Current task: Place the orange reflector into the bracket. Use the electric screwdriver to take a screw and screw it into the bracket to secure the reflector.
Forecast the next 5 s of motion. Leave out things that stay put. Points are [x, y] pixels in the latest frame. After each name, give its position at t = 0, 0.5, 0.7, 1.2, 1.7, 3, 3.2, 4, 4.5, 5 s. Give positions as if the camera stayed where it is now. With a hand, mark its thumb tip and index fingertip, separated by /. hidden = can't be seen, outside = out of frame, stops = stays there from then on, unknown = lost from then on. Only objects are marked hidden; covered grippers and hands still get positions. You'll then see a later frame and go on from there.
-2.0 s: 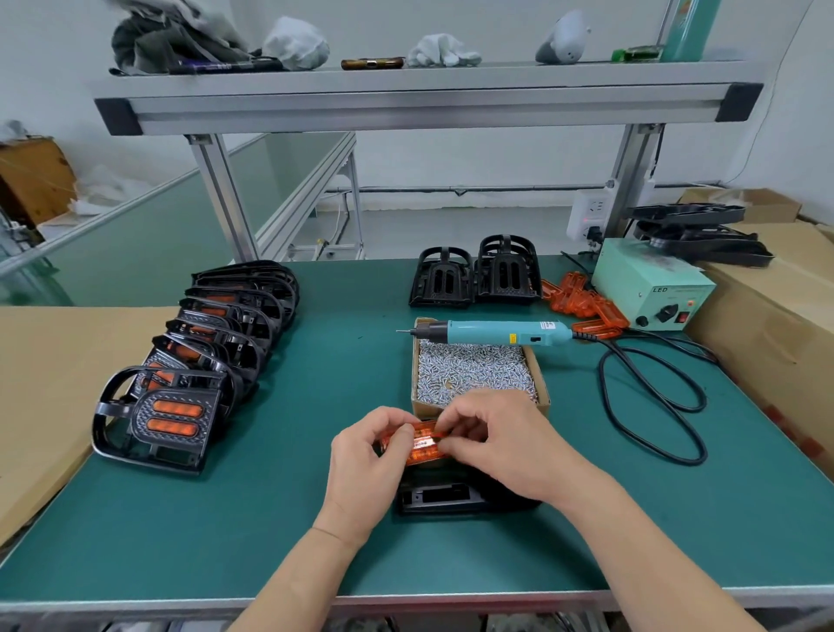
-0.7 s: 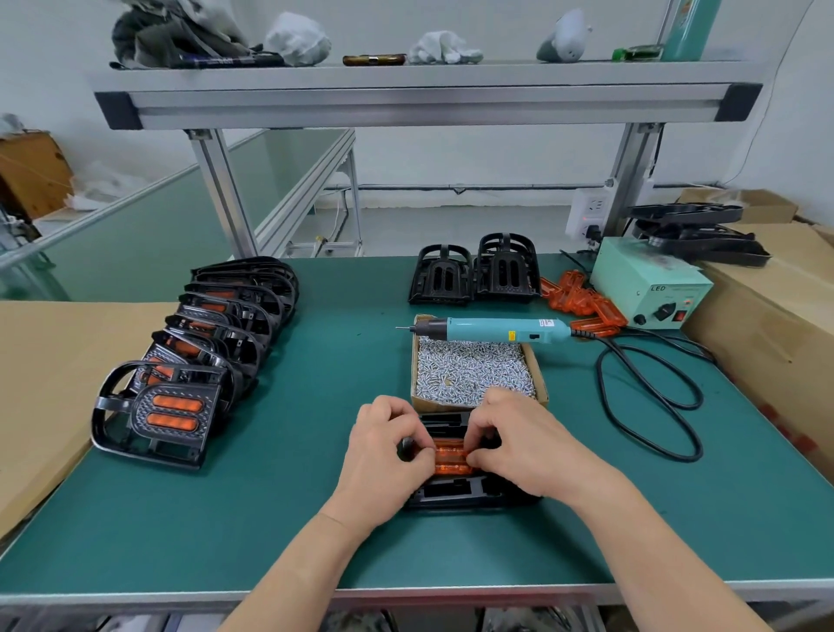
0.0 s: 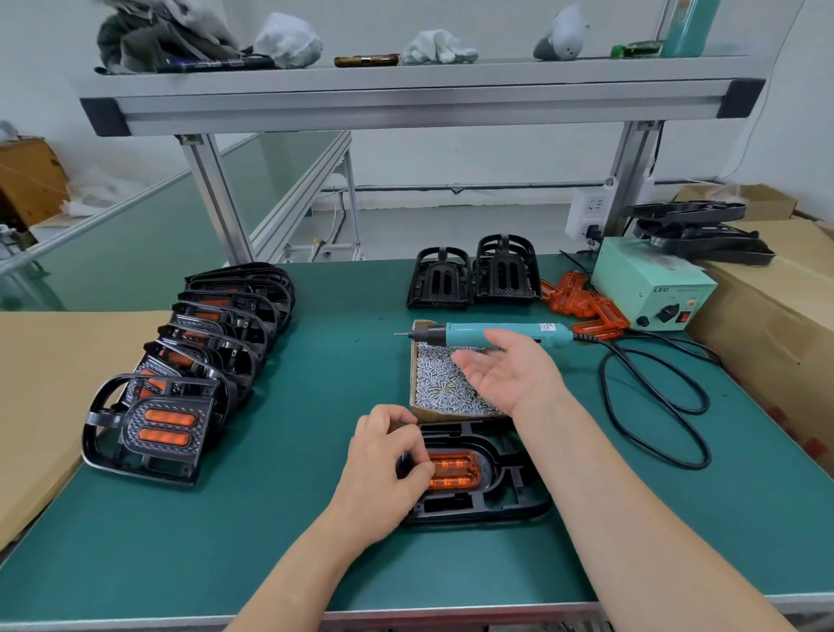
teal electric screwdriver: [495, 335] [509, 320] [546, 309] [569, 303] [577, 308] [594, 322] [590, 328] [568, 332] [558, 336] [532, 332]
small silver screw: hidden hidden hidden hidden [456, 371] [458, 406] [460, 404] [477, 457] hidden hidden
left hand: [428, 460]/[422, 468] [431, 464]/[433, 466] [425, 430]/[421, 447] [457, 382]/[459, 385] [455, 371]/[457, 371] [457, 419]/[453, 407] [457, 413]/[455, 408] [451, 474]/[458, 469] [449, 472]/[457, 476] [449, 469]/[453, 480]
right hand: [475, 335]/[473, 346] [487, 296]/[483, 314] [513, 291]/[522, 298] [547, 270]/[543, 279] [546, 277]/[553, 285] [558, 283]/[563, 294] [557, 289]/[567, 300] [519, 315]/[529, 331] [507, 322]/[517, 336] [479, 329]/[490, 344]

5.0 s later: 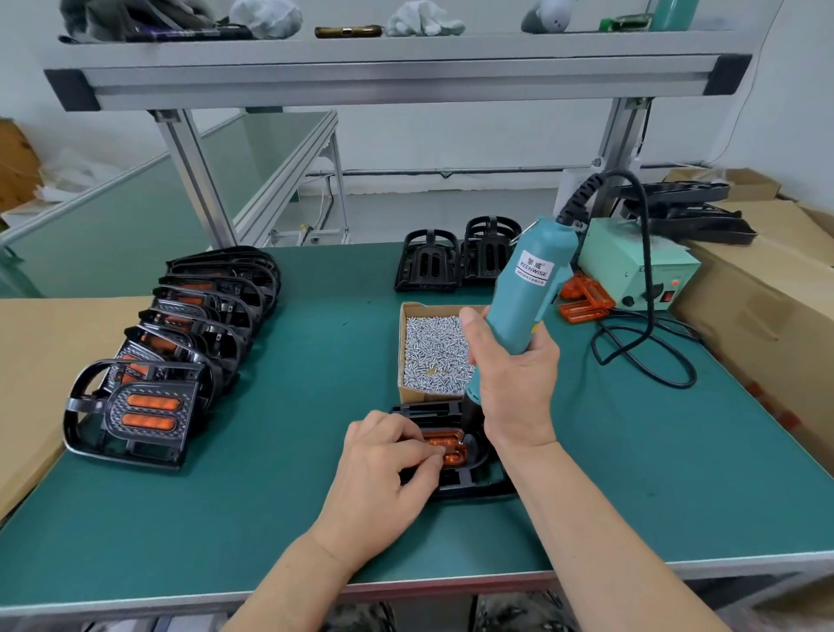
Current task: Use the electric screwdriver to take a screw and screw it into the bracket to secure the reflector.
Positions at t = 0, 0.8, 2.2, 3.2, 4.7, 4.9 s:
teal electric screwdriver: [520, 309] [585, 306] [592, 328] [594, 303] [526, 314] [503, 313]
small silver screw: hidden hidden hidden [446, 397] [432, 434] hidden
left hand: [439, 449]/[443, 459] [450, 412]/[456, 418] [438, 382]/[445, 384] [441, 408]/[436, 392] [446, 508]/[411, 383] [442, 505]/[410, 385]
right hand: [468, 309]/[478, 324] [574, 269]/[565, 283] [574, 289]/[574, 303] [578, 255]/[573, 273] [488, 291]/[497, 310] [460, 296]/[464, 314]

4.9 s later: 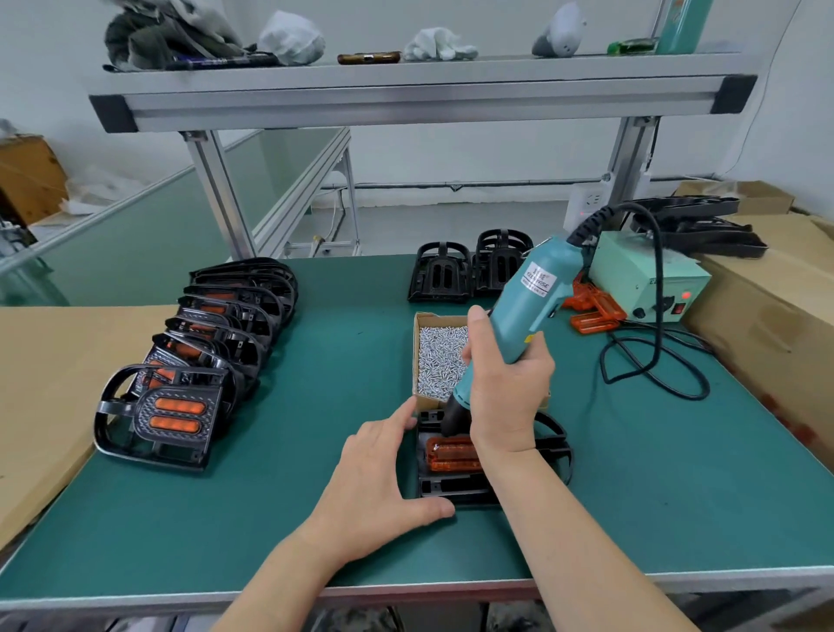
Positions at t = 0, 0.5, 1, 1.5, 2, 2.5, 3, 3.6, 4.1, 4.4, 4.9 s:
orange reflector: [456, 455] [456, 455] [456, 455] [456, 455] [456, 455] [456, 455] [456, 455] [456, 455] [442, 423] [420, 382] [373, 392]
black plastic bracket: [485, 460] [485, 460] [485, 460] [485, 460] [485, 460] [485, 460] [485, 460] [485, 460] [480, 434] [457, 402] [406, 395]
teal electric screwdriver: [516, 323] [499, 323] [478, 318] [483, 324] [538, 313] [506, 352] stops
left hand: [456, 510]/[425, 392] [454, 511]/[430, 397] [455, 504]/[430, 394] [452, 507]/[434, 438] [455, 508]/[438, 439] [454, 506]/[437, 439] [453, 505]/[436, 439] [451, 501]/[435, 441] [368, 417]/[398, 413] [385, 441]/[390, 411] [390, 395]/[404, 399]
right hand: [474, 306]/[478, 324] [457, 312]/[465, 329] [434, 319]/[445, 344] [442, 318]/[442, 342] [544, 279]/[522, 297] [504, 334]/[501, 341] [502, 356]/[499, 353] [529, 408]/[540, 418] [526, 413]/[522, 422] [505, 399]/[503, 407] [469, 389]/[458, 412]

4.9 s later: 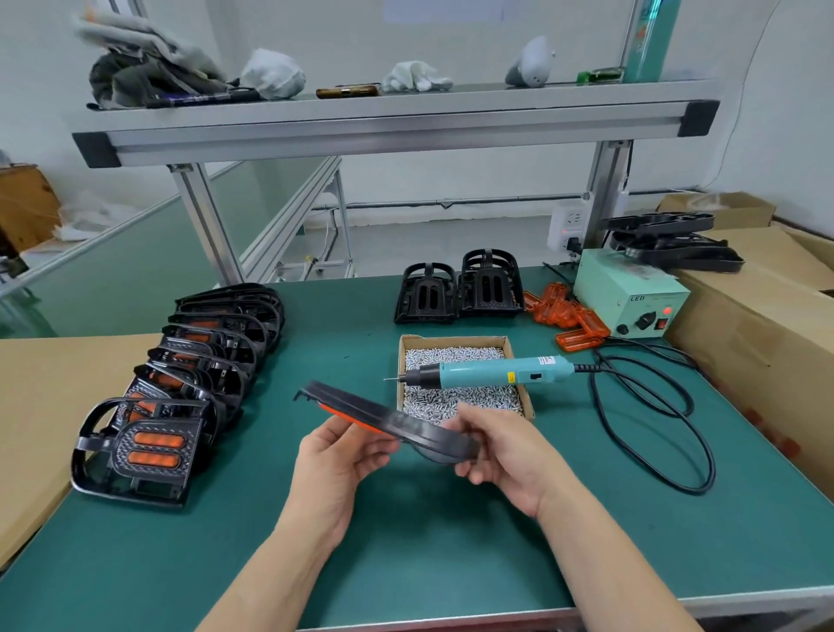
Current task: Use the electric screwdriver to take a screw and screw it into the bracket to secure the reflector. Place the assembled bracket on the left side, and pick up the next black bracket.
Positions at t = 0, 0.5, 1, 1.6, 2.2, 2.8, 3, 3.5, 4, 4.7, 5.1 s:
orange reflector: [354, 418] [305, 335] [320, 318] stops
black plastic bracket: [387, 421] [333, 337] [343, 317] [344, 319] [337, 319] stops
black plastic bracket: [427, 291] [427, 291] [427, 291] [427, 291] [427, 291] [431, 285] [430, 270] [414, 330] [456, 429] [464, 482] [473, 477]
left hand: [373, 420]/[386, 424] [324, 369]/[329, 375] [334, 334]/[336, 336] [336, 328]/[340, 333] [407, 318]/[417, 326] [401, 303]/[408, 301] [401, 303]/[390, 307] [377, 377]/[370, 358] [397, 457]/[400, 448] [402, 475]/[377, 492] [396, 454]/[384, 470]
right hand: [452, 412]/[442, 436] [433, 398]/[445, 408] [441, 399]/[452, 414] [441, 395]/[452, 411] [441, 394]/[450, 409] [443, 398]/[454, 411] [444, 397]/[453, 411] [467, 380]/[463, 384] [512, 384]/[510, 364] [518, 437]/[512, 441] [555, 379]/[551, 387]

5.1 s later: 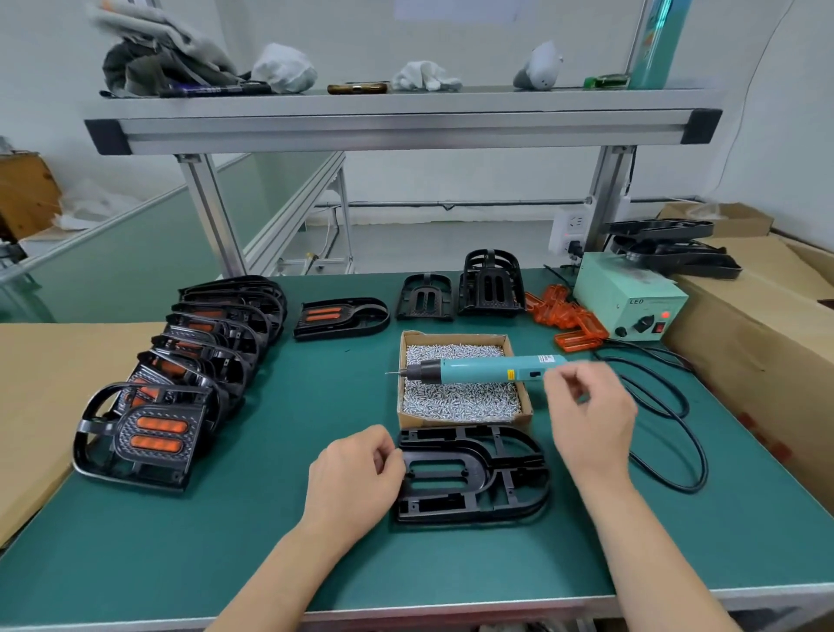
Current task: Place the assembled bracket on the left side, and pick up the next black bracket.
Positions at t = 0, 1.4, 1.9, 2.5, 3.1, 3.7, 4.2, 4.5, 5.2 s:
stack of black brackets: [491, 281] [491, 281] [491, 284] [485, 294] [492, 299] stops
black plastic bracket: [426, 296] [426, 296] [426, 296] [426, 296] [411, 297] [417, 307] [423, 314] stops
left hand: [395, 448]/[383, 463] [404, 445]/[386, 452] [403, 450]/[390, 451] [402, 447]/[390, 446] [400, 447]/[390, 446] [397, 444]/[384, 449] [393, 442]/[381, 456] stops
right hand: [553, 378]/[549, 385] [530, 336]/[558, 342] [489, 263]/[516, 262] [487, 290]/[501, 289] [419, 298]/[398, 289] [418, 333]/[418, 344] [578, 327]/[564, 332] [580, 341]/[566, 342] [581, 330]/[559, 311]

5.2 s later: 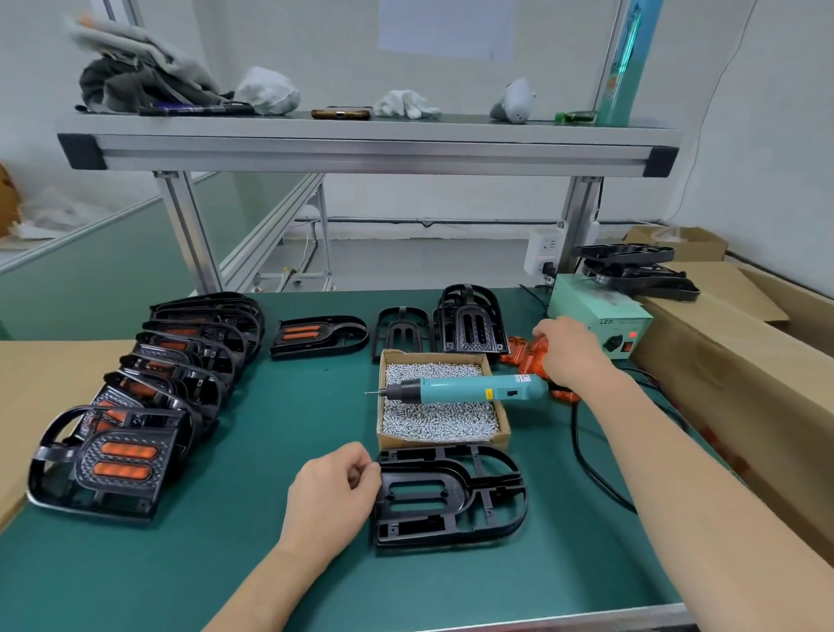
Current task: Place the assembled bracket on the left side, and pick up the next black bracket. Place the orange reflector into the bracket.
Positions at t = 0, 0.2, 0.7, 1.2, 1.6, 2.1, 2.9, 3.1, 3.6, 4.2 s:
orange reflector: [536, 354] [536, 353] [473, 380] [432, 449] [430, 459] [429, 461] [418, 485] [422, 491] stops
left hand: [370, 465]/[361, 481] [370, 464]/[363, 481] [375, 453]/[369, 474] [410, 465]/[412, 421] [412, 481]/[413, 433] [412, 488]/[410, 440] [400, 500]/[399, 462] [404, 506]/[402, 469] [401, 494]/[406, 493] [402, 498]/[402, 486]
right hand: [557, 349]/[536, 330] [557, 346]/[533, 329] [501, 396]/[477, 381] [473, 455]/[456, 454] [471, 465]/[459, 456] [456, 483]/[459, 437] [477, 477]/[449, 477] [471, 481]/[446, 481] [464, 486]/[444, 488] [462, 374]/[452, 384]

